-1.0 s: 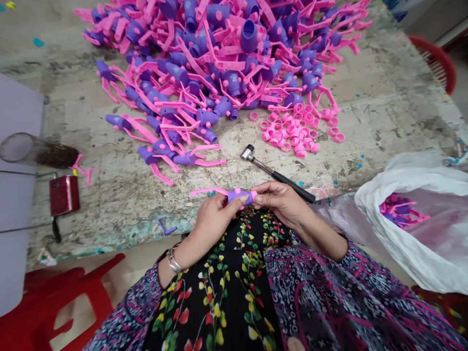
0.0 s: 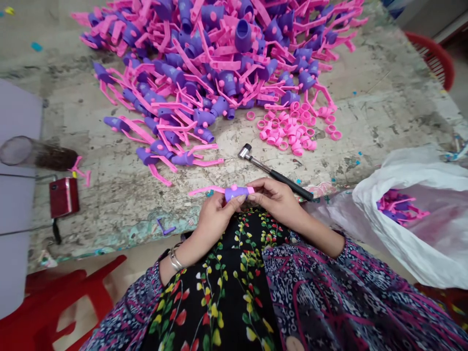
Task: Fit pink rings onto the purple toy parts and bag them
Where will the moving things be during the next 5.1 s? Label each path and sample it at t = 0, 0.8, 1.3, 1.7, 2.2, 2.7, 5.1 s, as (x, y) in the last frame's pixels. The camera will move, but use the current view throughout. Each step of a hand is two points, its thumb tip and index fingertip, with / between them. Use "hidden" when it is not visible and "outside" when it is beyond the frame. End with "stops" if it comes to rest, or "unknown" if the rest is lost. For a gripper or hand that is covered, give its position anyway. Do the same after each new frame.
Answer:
purple toy part with pink legs: (235, 194) (236, 196) (235, 198) (236, 197) (245, 201) (247, 206) hidden
pink ring: (250, 191) (251, 196) (250, 195) (252, 198) (258, 204) (257, 209) hidden
left hand: (243, 195)/(238, 205) (239, 197)/(239, 213) (239, 195)/(239, 216) (242, 197)/(240, 215) (237, 192)/(237, 207) (242, 194)/(237, 205) unknown
right hand: (247, 196)/(246, 192) (244, 206)/(241, 191) (242, 204)/(240, 194) (266, 172)/(246, 183) (250, 161)/(229, 185) (246, 174)/(239, 180) (301, 232)/(295, 228)

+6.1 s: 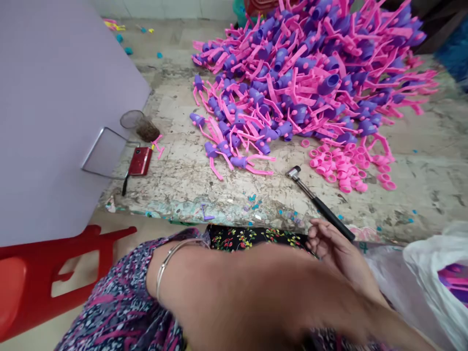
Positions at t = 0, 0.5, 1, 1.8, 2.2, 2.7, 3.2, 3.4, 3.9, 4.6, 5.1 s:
purple toy part with pink legs: (211, 150) (211, 147) (261, 178) (294, 188) (281, 181) (278, 176) (274, 170) (272, 170) (273, 173) (282, 186) (284, 189)
pink ring: hidden hidden hidden hidden hidden hidden (299, 178) (294, 182) (289, 186) (307, 183) (307, 185)
left hand: (324, 323)/(321, 296) (211, 157)/(208, 154) (251, 192)/(248, 185) (287, 185)/(285, 205) (281, 172)/(277, 199) (279, 163)/(283, 188) (292, 181)/(287, 181) (292, 185)/(287, 184) (291, 188)/(287, 190) (281, 180)/(281, 202) (285, 188)/(285, 206)
right hand: (319, 225)/(313, 222) (308, 210)/(300, 212) (287, 191)/(280, 173) (290, 193)/(288, 182) (318, 158)/(312, 155) (308, 155)/(306, 158) (297, 184)/(301, 168) (294, 188)/(296, 169) (291, 191)/(285, 183) (316, 184)/(307, 177) (315, 189)/(307, 178)

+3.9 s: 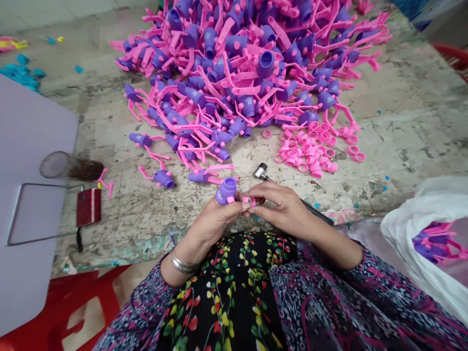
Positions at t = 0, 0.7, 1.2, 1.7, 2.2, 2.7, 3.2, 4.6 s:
purple toy part with pink legs: (226, 192) (238, 205) (241, 207) stops
pink ring: (249, 201) (261, 198) (263, 201) (266, 199) (263, 201) (263, 198) (262, 200) (258, 204)
left hand: (251, 203)/(248, 205) (237, 198)/(245, 222) (242, 207)/(250, 225) (244, 209)/(250, 228) (247, 209)/(248, 227) (247, 208)/(248, 228) stops
right hand: (251, 207)/(242, 200) (270, 200)/(262, 190) (271, 205)/(262, 191) (276, 198)/(269, 191) (268, 202)/(261, 192) (269, 204)/(264, 189) (267, 202)/(262, 193) (261, 209)/(258, 198)

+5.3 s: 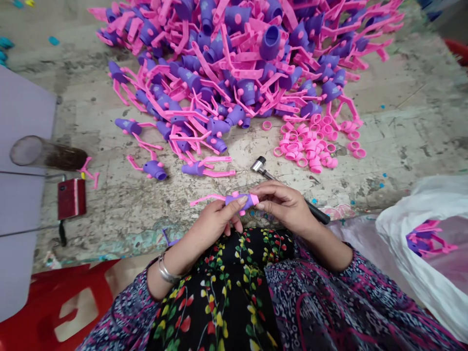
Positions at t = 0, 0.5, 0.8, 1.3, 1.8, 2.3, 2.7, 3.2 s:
purple toy part with pink legs: (238, 202) (241, 200) (241, 199) (238, 200) (241, 207) (239, 211) (253, 213) (256, 219)
pink ring: (254, 199) (255, 196) (256, 196) (254, 198) (255, 204) (255, 208) (268, 217) (269, 224)
left hand: (246, 198)/(244, 218) (247, 197)/(242, 223) (249, 195)/(240, 222) (244, 197)/(236, 223) (240, 198)/(238, 225) (242, 198)/(237, 229) (249, 199)/(240, 223) (254, 202)/(252, 210)
right hand: (257, 205)/(253, 195) (256, 201)/(251, 188) (254, 199)/(248, 192) (251, 204)/(247, 192) (249, 214)/(247, 200) (252, 218)/(249, 207) (264, 169)/(242, 188) (260, 181)/(245, 187)

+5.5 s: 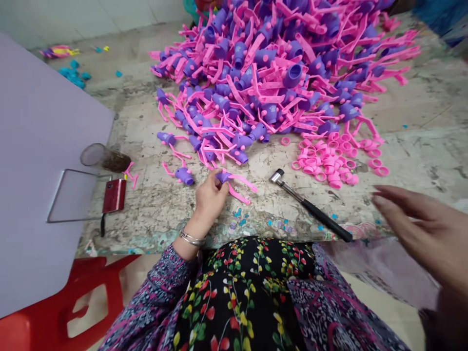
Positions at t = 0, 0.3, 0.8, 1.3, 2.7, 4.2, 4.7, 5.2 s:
purple toy part with pink legs: (223, 176) (226, 180) (229, 173) (242, 178) (280, 199) (259, 187) (264, 195) (263, 197)
left hand: (226, 182)/(222, 171) (228, 188)/(225, 176) (233, 182)/(224, 180) (239, 196)/(236, 181) unknown
right hand: (362, 200)/(354, 189) (256, 187)/(251, 179) (238, 209)/(229, 198) (253, 205)/(245, 183) (271, 211)/(267, 199) (276, 207)/(276, 200) (282, 204)/(274, 201) (284, 201)/(279, 198)

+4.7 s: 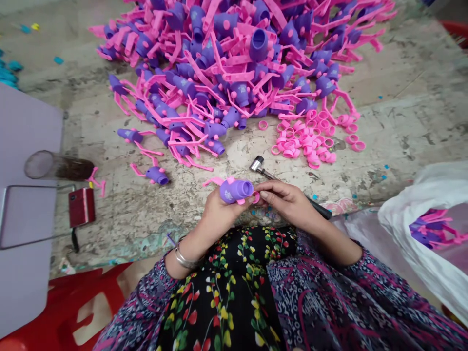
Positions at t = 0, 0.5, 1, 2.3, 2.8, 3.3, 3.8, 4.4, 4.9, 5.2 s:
purple toy part with pink legs: (235, 190) (234, 192) (236, 194) (245, 202) (245, 201) (245, 201) (245, 199) (244, 199) (244, 195) (249, 204)
pink ring: (255, 197) (258, 195) (256, 194) (264, 198) (263, 197) (262, 198) (260, 197) (260, 196) (260, 194) (267, 205)
left hand: (257, 199)/(250, 193) (257, 200)/(250, 194) (251, 201)/(247, 198) (250, 201)/(251, 218) (250, 200)/(252, 216) (253, 200)/(251, 216) (253, 200)/(249, 216) (253, 201)/(243, 216) (254, 197)/(247, 216) (257, 206)/(249, 226)
right hand: (259, 194)/(252, 192) (261, 192)/(257, 188) (261, 195)/(261, 191) (267, 205)/(264, 189) (266, 205)/(263, 189) (264, 203)/(262, 190) (259, 204)/(257, 192) (259, 202)/(257, 192) (259, 198)/(257, 189) (287, 159)/(259, 175)

